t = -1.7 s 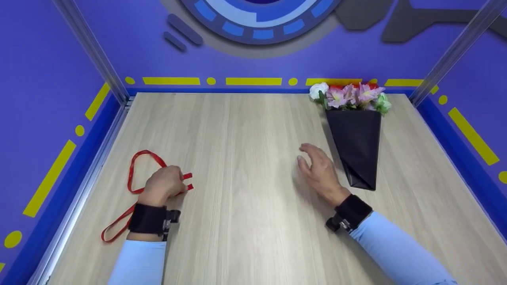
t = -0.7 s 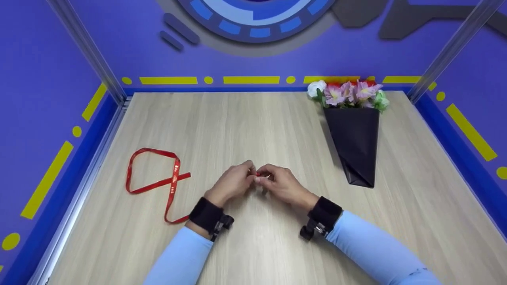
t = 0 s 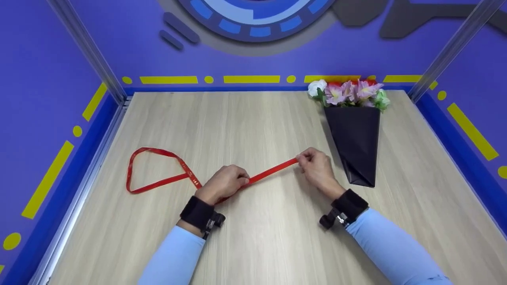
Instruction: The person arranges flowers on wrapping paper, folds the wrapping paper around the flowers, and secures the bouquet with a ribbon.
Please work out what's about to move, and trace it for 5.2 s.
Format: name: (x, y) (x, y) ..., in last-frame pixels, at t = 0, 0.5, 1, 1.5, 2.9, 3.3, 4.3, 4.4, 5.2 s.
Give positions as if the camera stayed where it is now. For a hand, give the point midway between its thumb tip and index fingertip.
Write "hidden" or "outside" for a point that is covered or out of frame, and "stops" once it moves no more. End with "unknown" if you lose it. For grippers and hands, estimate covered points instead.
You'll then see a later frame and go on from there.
red ribbon: (193, 177) (235, 178) (218, 185) (219, 187) (220, 188) (220, 187) (223, 193) (224, 199) (226, 200)
left hand: (253, 183) (231, 186) (207, 190) (208, 192) (210, 193) (210, 192) (214, 197) (215, 204) (208, 205)
right hand: (301, 162) (336, 163) (335, 182) (385, 184) (330, 169) (328, 170) (321, 165) (314, 167) (302, 202)

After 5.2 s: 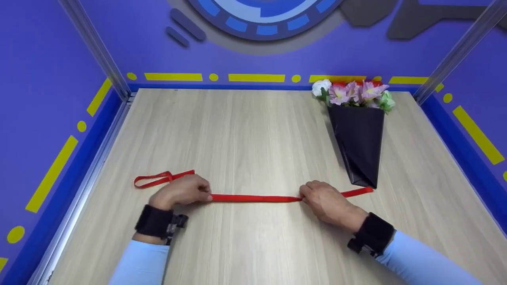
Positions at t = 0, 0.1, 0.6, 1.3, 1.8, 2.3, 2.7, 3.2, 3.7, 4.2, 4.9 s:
red ribbon: (230, 198) (234, 198) (238, 194) (256, 199) (259, 187) (257, 186) (258, 191) (260, 192) (262, 192) (266, 192) (268, 192)
left hand: (212, 202) (199, 201) (163, 193) (156, 195) (145, 193) (192, 185) (195, 194) (173, 192) (137, 192) (130, 199) (223, 191)
right hand: (306, 201) (320, 201) (347, 205) (387, 211) (405, 194) (342, 198) (339, 197) (345, 197) (350, 195) (355, 200) (381, 165)

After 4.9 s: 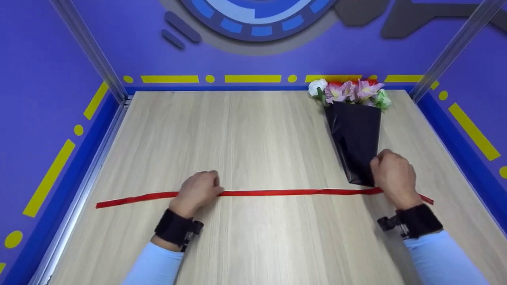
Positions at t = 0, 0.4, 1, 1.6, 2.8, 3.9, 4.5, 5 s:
flower bouquet in black wrapping paper: (353, 127) (352, 127) (350, 128) (347, 124) (288, 134) (277, 134) (273, 127) (270, 122)
left hand: (221, 192) (230, 195) (230, 195) (230, 195) (270, 151) (261, 153) (264, 150) (262, 143)
right hand: (378, 163) (369, 165) (366, 159) (357, 156) (299, 165) (283, 161) (277, 160) (275, 165)

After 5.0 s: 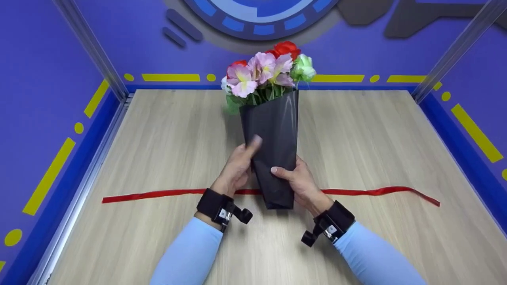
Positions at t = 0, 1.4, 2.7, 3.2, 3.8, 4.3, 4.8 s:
flower bouquet in black wrapping paper: (271, 122) (274, 148) (275, 153) stops
left hand: (262, 142) (267, 162) (265, 169) (265, 171) (254, 184) (206, 195) (198, 189)
right hand: (276, 165) (290, 178) (298, 173) (298, 173) (307, 177) (342, 189) (348, 188)

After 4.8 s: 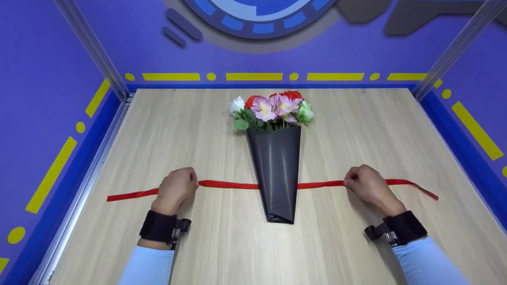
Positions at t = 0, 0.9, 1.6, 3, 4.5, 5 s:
red ribbon: (253, 187) (254, 176) (302, 169) (267, 143) (284, 172) (289, 164)
left hand: (198, 187) (243, 147) (279, 144) (298, 159) (294, 162) (292, 156)
right hand: (348, 185) (324, 152) (316, 142) (279, 135) (291, 170) (303, 161)

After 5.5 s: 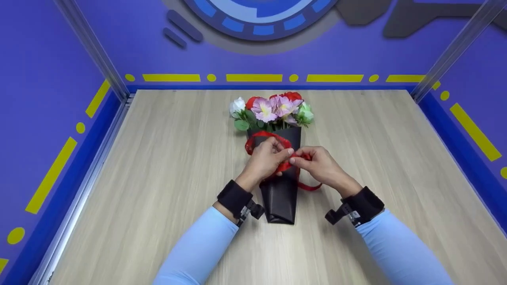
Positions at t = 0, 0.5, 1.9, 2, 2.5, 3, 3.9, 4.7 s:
red ribbon: (285, 164) (293, 157) (285, 161) (286, 157) (281, 171) (280, 180) stops
left hand: (291, 154) (292, 165) (292, 159) (287, 157) (260, 163) (240, 173) (259, 185) (240, 187)
right hand: (294, 165) (294, 164) (295, 163) (297, 165) (310, 175) (322, 183) (308, 189) (330, 192)

